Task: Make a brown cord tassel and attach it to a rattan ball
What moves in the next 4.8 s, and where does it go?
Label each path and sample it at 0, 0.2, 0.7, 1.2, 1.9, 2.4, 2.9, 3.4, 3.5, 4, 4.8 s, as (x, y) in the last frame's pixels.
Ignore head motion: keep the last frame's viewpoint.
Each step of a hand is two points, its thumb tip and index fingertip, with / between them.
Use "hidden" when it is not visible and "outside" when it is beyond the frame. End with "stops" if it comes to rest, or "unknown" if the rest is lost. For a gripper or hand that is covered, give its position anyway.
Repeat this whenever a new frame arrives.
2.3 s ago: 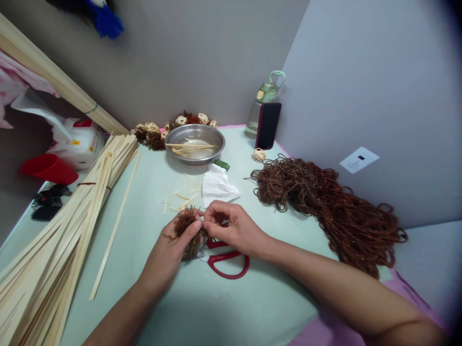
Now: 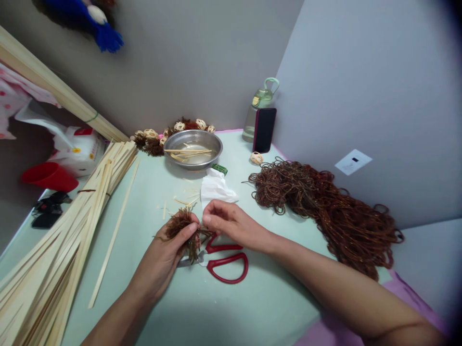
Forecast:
right hand: (200, 220)/(207, 225) (199, 226)/(205, 230) (197, 228)/(203, 233) (199, 221)/(209, 227) (201, 229)/(200, 222) (202, 234)/(202, 220) (198, 228)/(203, 217) (198, 222)/(210, 235) (199, 222)/(209, 234) (197, 230)/(203, 230) (202, 227)/(206, 227)

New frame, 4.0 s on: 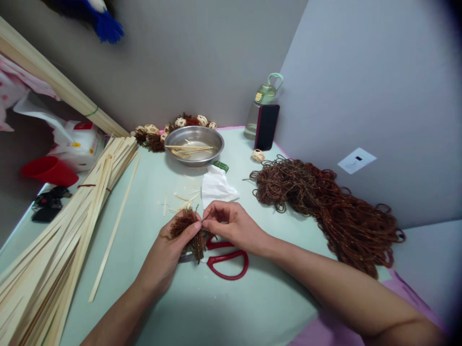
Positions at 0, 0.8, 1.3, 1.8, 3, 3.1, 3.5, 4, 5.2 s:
brown cord tassel: (189, 231) (183, 225) (183, 226) (189, 230) (187, 227) (186, 226) (187, 229) (179, 225) (190, 232)
left hand: (202, 221)/(201, 220) (194, 215)/(192, 209) (193, 215)/(191, 194) (201, 221)/(201, 218) (201, 221)/(202, 214) (199, 218)/(200, 211) (198, 218)/(199, 219) (193, 215)/(191, 212) (202, 222)/(203, 220)
right hand: (199, 226)/(205, 226) (204, 223)/(208, 223) (205, 223)/(208, 225) (204, 222)/(207, 223) (203, 212)/(205, 220) (202, 217)/(205, 222) (204, 219)/(205, 221) (199, 228)/(199, 214) (206, 228)/(202, 220)

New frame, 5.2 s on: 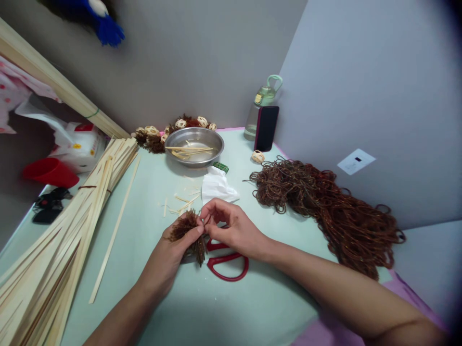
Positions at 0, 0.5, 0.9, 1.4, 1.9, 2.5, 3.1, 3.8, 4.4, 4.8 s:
brown cord tassel: (191, 234) (186, 230) (188, 234) (187, 234) (182, 230) (184, 229) (186, 230) (188, 231) (185, 229) (189, 233)
left hand: (202, 223)/(203, 222) (198, 219)/(197, 222) (200, 223)/(197, 213) (198, 217)/(198, 218) (197, 216)/(196, 220) (198, 217)/(199, 215) (199, 219)/(200, 216) (201, 221)/(199, 224) (197, 219)/(197, 216) (202, 224)/(199, 225)
right hand: (206, 229)/(202, 222) (204, 232)/(206, 217) (204, 233)/(206, 218) (205, 230)/(205, 215) (205, 231)/(205, 216) (201, 221)/(202, 219) (201, 227)/(204, 224) (203, 220)/(207, 220) (200, 220)/(208, 229) (202, 213)/(211, 228)

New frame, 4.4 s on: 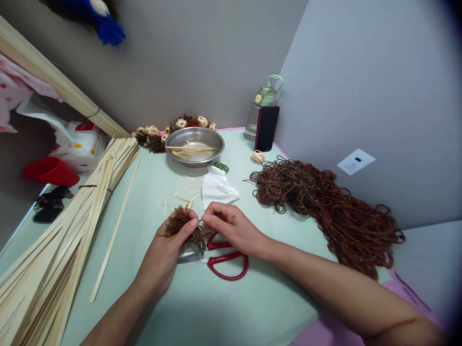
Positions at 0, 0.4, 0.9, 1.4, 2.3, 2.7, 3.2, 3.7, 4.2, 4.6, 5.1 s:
right hand: (200, 218)/(209, 228) (203, 212)/(212, 227) (200, 220)/(205, 222) (205, 228)/(203, 218) (201, 226)/(208, 211) (204, 230)/(206, 214) (202, 221)/(203, 216) (198, 223)/(203, 215) (201, 220)/(203, 216) (203, 210)/(205, 211) (203, 211)/(205, 218)

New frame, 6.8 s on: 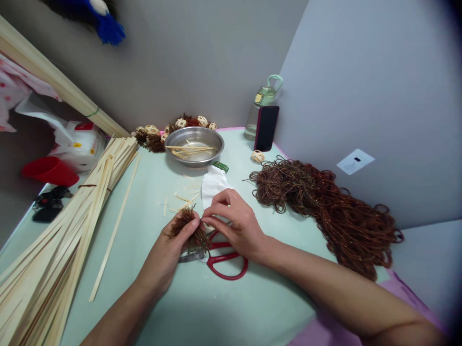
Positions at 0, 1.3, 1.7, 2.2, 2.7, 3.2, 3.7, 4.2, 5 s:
right hand: (205, 217)/(203, 221) (204, 217)/(206, 222) (201, 217)/(213, 229) (203, 223)/(202, 223) (205, 229)/(205, 227) (203, 219)/(203, 219) (201, 224)/(203, 224) (204, 228)/(206, 226) (203, 212)/(207, 220)

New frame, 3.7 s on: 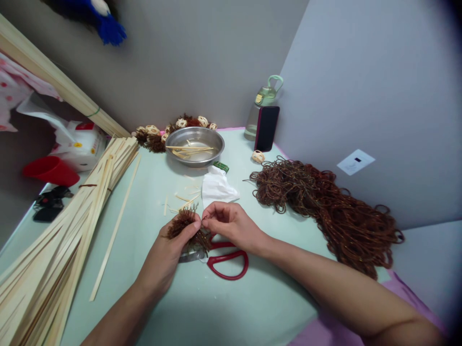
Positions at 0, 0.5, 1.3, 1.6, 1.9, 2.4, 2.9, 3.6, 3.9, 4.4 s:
right hand: (201, 224)/(204, 224) (205, 228)/(206, 226) (204, 212)/(208, 220) (200, 219)/(206, 230) (202, 220)/(207, 223) (213, 220)/(197, 222) (210, 211)/(204, 214) (206, 209)/(210, 218) (198, 228)/(204, 233) (203, 220)/(204, 216)

